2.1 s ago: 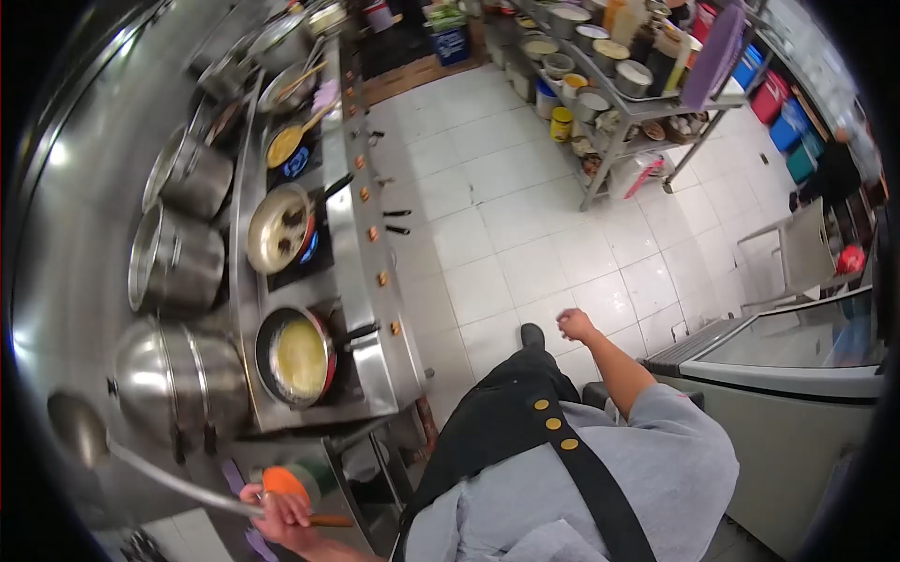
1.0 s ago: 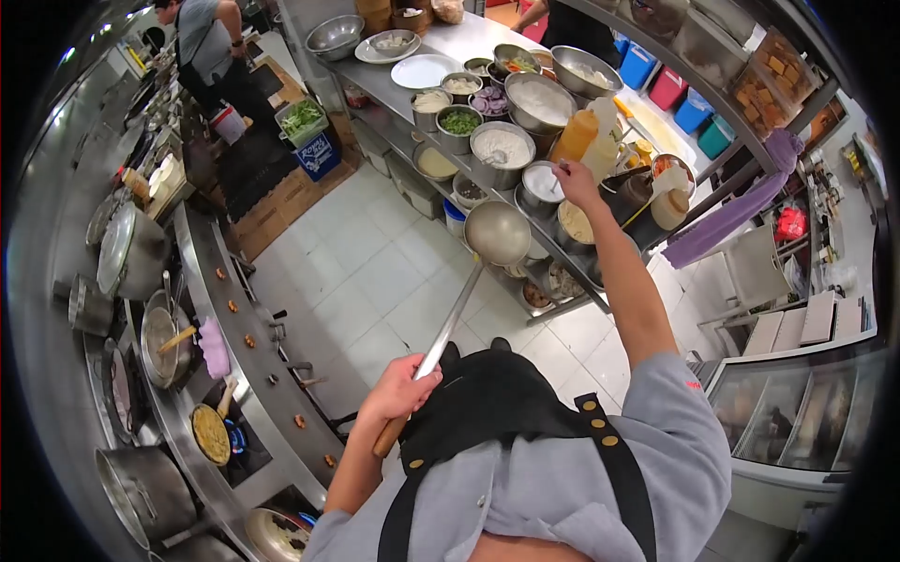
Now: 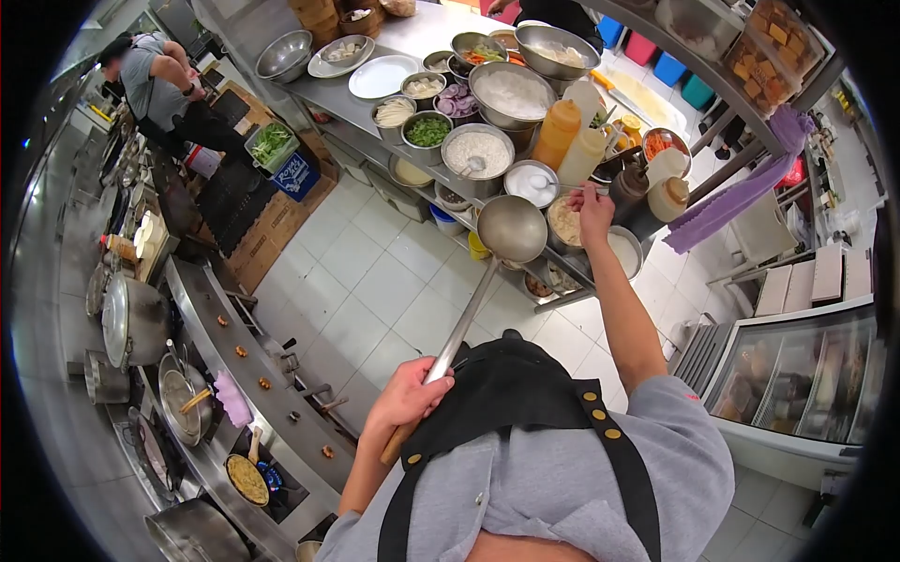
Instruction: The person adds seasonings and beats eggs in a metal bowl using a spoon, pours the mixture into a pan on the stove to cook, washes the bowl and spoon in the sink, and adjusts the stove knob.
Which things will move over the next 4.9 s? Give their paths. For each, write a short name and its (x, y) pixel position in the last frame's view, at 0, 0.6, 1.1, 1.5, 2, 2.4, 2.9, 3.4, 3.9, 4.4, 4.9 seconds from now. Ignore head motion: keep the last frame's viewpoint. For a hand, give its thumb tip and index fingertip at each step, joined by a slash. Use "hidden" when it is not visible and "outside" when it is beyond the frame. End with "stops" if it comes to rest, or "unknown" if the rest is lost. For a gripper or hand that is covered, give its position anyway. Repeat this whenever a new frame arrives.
long metal ladle with wooden handle: (471, 308) (481, 300) (477, 301) (481, 303) (496, 306) (498, 297) (494, 308) (497, 308) (509, 308) (519, 307) (528, 308)
small metal seasoning spoon: (560, 187) (560, 203) (622, 228) (621, 235) (642, 240) (633, 246) (628, 233) (609, 223) (613, 231) (660, 252) (644, 269)
left hand: (451, 381)/(452, 379) (466, 372)/(468, 369) (459, 376)/(460, 374) (459, 384)/(459, 380) (468, 388)/(468, 384) (465, 385)/(466, 381) (467, 391)/(469, 385) (472, 390)/(472, 385) (480, 389)/(480, 385) (484, 390)/(483, 384) (493, 389)/(491, 383)
right hand: (588, 184)/(580, 184) (592, 202)/(582, 201) (629, 223)/(624, 219) (640, 240)/(634, 238) (628, 229)/(623, 226) (620, 242)/(617, 238) (633, 233)/(625, 234) (625, 224)/(617, 224) (631, 240)/(624, 238) (671, 254)/(665, 255) (661, 276)/(654, 275)

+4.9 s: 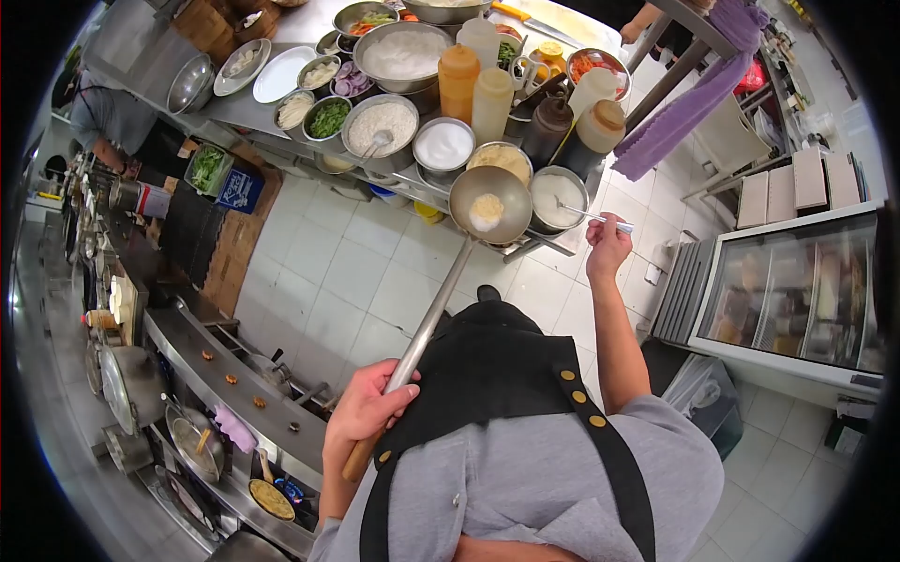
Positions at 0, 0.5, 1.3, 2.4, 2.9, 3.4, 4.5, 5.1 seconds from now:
long metal ladle with wooden handle: (442, 295) (452, 298) (389, 471) (372, 546) (366, 557) (372, 552) (359, 535) (351, 532)
left hand: (418, 390)/(419, 381) (425, 387)/(428, 379) (427, 494)/(432, 489) (540, 463)/(545, 456) (494, 496)/(496, 489) (496, 492)/(498, 486) (518, 459)/(517, 449) (606, 517)/(602, 508)
right hand: (612, 214)/(604, 214) (631, 209)/(620, 207) (385, 345)/(388, 341) (386, 540)/(385, 537) (376, 547)/(368, 547) (377, 547)/(376, 545) (349, 519)/(345, 529) outside

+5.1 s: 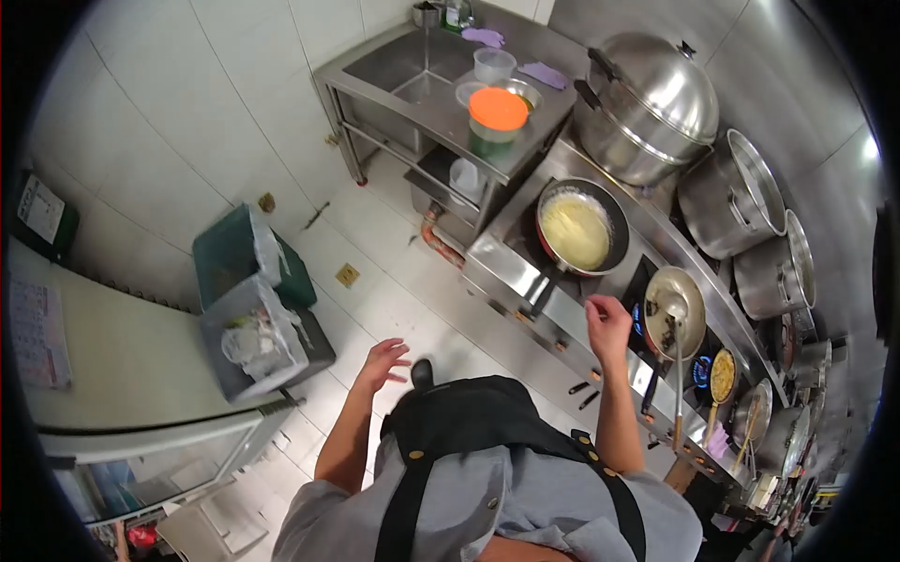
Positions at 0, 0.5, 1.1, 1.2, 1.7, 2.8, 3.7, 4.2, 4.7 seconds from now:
round orange lid: (498, 108) (498, 108) (498, 93) (502, 110) (504, 125) (446, 110) stops
metal bowl of eggs: (522, 96) (522, 96) (522, 96) (522, 96) (522, 96) (512, 87) (439, 66) (405, 137) (368, 289)
metal mixing spoon: hidden hidden (498, 84) (498, 84) (498, 84) (497, 81) (439, 79) (384, 157) (349, 311)
left hand: (405, 347)/(404, 341) (466, 154)/(453, 126) (474, 125)/(492, 100) (469, 114)/(486, 91) (469, 101)/(502, 88) (495, 80)/(491, 78) (422, 58)/(421, 56) (394, 116)/(394, 114) (377, 253)/(380, 245)
right hand: (590, 303)/(592, 298) (525, 125)/(532, 121) (499, 71)/(500, 70) (530, 96)/(536, 103) (521, 117)/(521, 131) (476, 69)/(485, 66) (432, 66)/(433, 63) (362, 153)/(363, 148) (321, 312)/(324, 309)

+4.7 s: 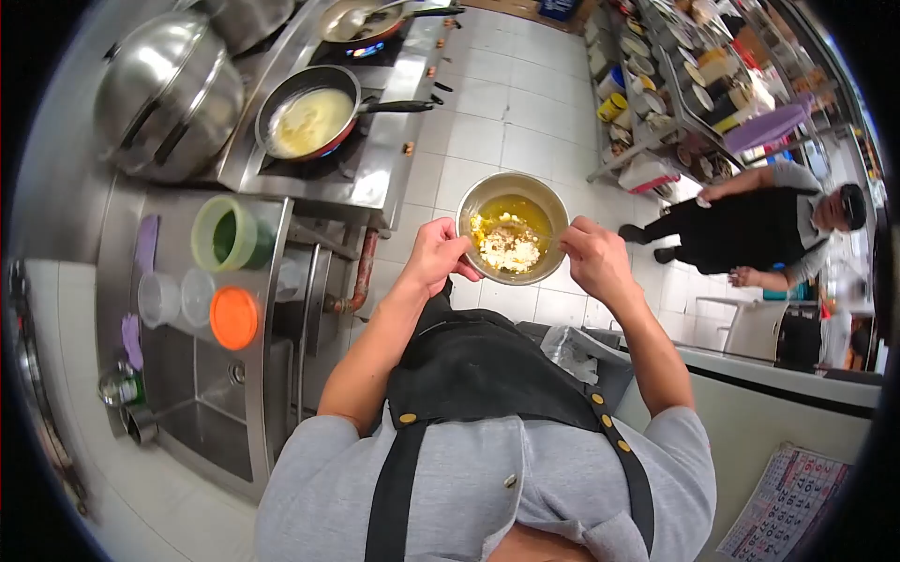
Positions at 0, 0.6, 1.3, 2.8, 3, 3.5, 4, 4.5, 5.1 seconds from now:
metal bowl of eggs: (512, 228) (545, 107) (568, 48) outside outside outside outside outside outside
metal mixing spoon: (541, 236) (558, 139) (572, 57) outside outside outside outside outside outside
left hand: (470, 242)/(461, 243) (514, 118)/(503, 117) (542, 55)/(537, 55) outside outside outside outside outside outside/(508, 1)
right hand: (572, 244)/(567, 243) (579, 140)/(580, 141) (603, 48)/(601, 47) outside outside outside outside outside outside

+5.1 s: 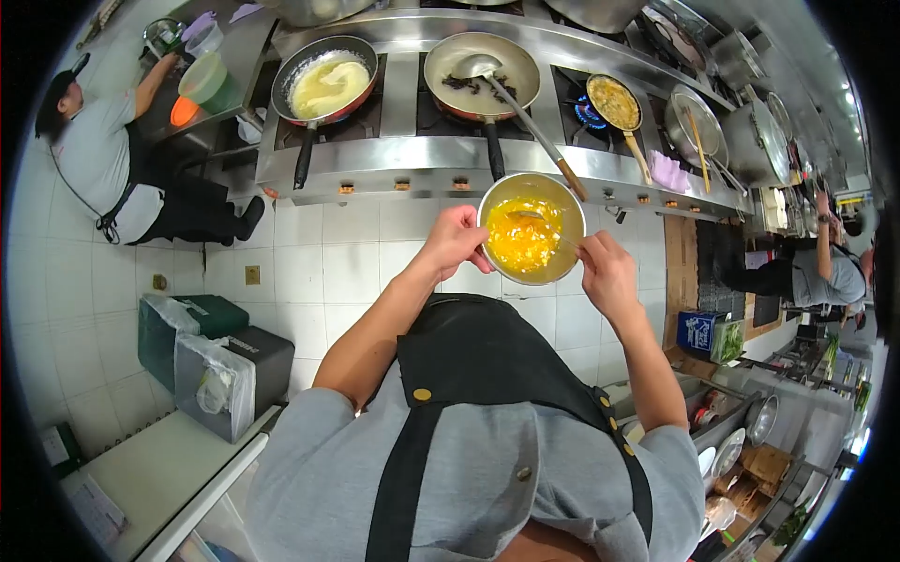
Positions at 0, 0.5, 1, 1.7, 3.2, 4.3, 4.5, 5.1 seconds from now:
metal mixing spoon: (553, 229) (545, 239) (566, 238) (566, 249) (549, 262) (577, 233) (583, 247) (565, 239)
left hand: (488, 232)/(478, 231) (475, 232)/(468, 230) (494, 228)/(499, 224) (483, 235)/(475, 234) (487, 242)/(480, 241) (505, 231)/(498, 229) (505, 229)/(495, 228) (504, 238)/(495, 238)
right hand: (583, 252)/(585, 250) (578, 253)/(578, 251) (581, 256)/(576, 248) (591, 261)/(595, 262) (569, 270)/(570, 270) (601, 254)/(604, 254) (603, 259)/(606, 262) (594, 258)/(595, 257)

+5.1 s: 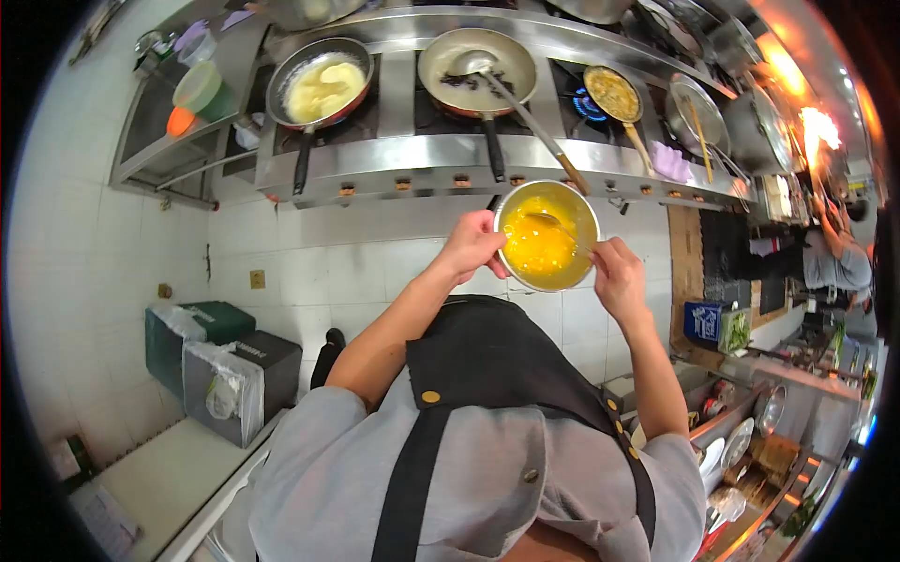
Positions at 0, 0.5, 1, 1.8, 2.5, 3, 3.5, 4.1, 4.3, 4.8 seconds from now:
metal bowl of eggs: (546, 235) (535, 229) (521, 223) (487, 217) (432, 244) (362, 217) (286, 201) (272, 191) stops
metal mixing spoon: (567, 236) (554, 251) (536, 253) (534, 243) (476, 231) (380, 216) (332, 207) (312, 175) (305, 194) (275, 163)
left hand: (506, 237)/(496, 238) (494, 234)/(486, 235) (480, 231)/(474, 231) (445, 235)/(440, 236) (407, 280)/(402, 283) (338, 250)/(332, 255) (268, 231)/(262, 234) (258, 224)/(253, 228) (262, 223)/(258, 228) (256, 221)/(252, 225)
right hand: (596, 255)/(598, 254) (580, 264)/(582, 266) (562, 272)/(567, 269) (553, 243)/(559, 243) (497, 232)/(499, 228) (417, 206)/(413, 204) (346, 199)/(352, 197) (328, 165)/(332, 160) (318, 183)/(322, 179) (303, 150)/(299, 148)

